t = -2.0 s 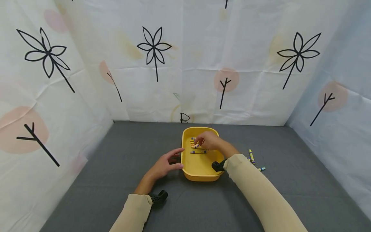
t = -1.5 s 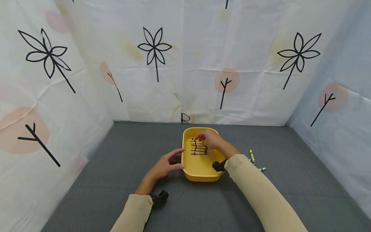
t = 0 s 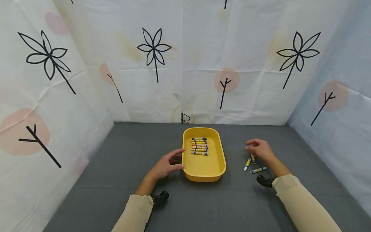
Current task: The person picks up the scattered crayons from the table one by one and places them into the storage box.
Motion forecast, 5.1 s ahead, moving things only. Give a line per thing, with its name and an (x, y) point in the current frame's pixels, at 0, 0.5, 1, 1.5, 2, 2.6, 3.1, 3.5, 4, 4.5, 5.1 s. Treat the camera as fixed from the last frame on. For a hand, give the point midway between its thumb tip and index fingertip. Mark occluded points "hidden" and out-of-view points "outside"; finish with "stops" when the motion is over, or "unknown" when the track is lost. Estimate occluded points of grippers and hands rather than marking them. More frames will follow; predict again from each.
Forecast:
yellow crayon: (253, 158) (254, 157) (251, 153) (239, 140) (224, 134) (203, 140) (196, 146) (199, 151) stops
right hand: (246, 147) (252, 152) (248, 150) (237, 136) (220, 130) (200, 138) (195, 146) (198, 142) (217, 136) (234, 148) (242, 162)

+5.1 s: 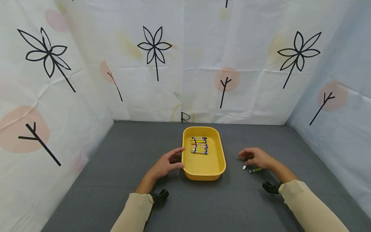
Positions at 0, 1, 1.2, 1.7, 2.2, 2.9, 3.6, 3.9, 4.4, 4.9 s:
white crayon with yellow wrapper: (247, 164) (240, 151) (235, 142) (214, 133) (200, 143) (191, 169) stops
right hand: (241, 161) (237, 151) (233, 143) (213, 133) (197, 143) (195, 150) (221, 141) (231, 150) (243, 164) (255, 171)

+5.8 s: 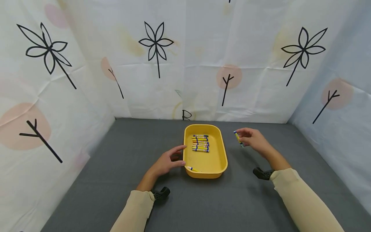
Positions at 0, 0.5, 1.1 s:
mint green crayon with yellow wrapper: (238, 139) (218, 135) (206, 145)
right hand: (237, 136) (216, 132) (203, 144)

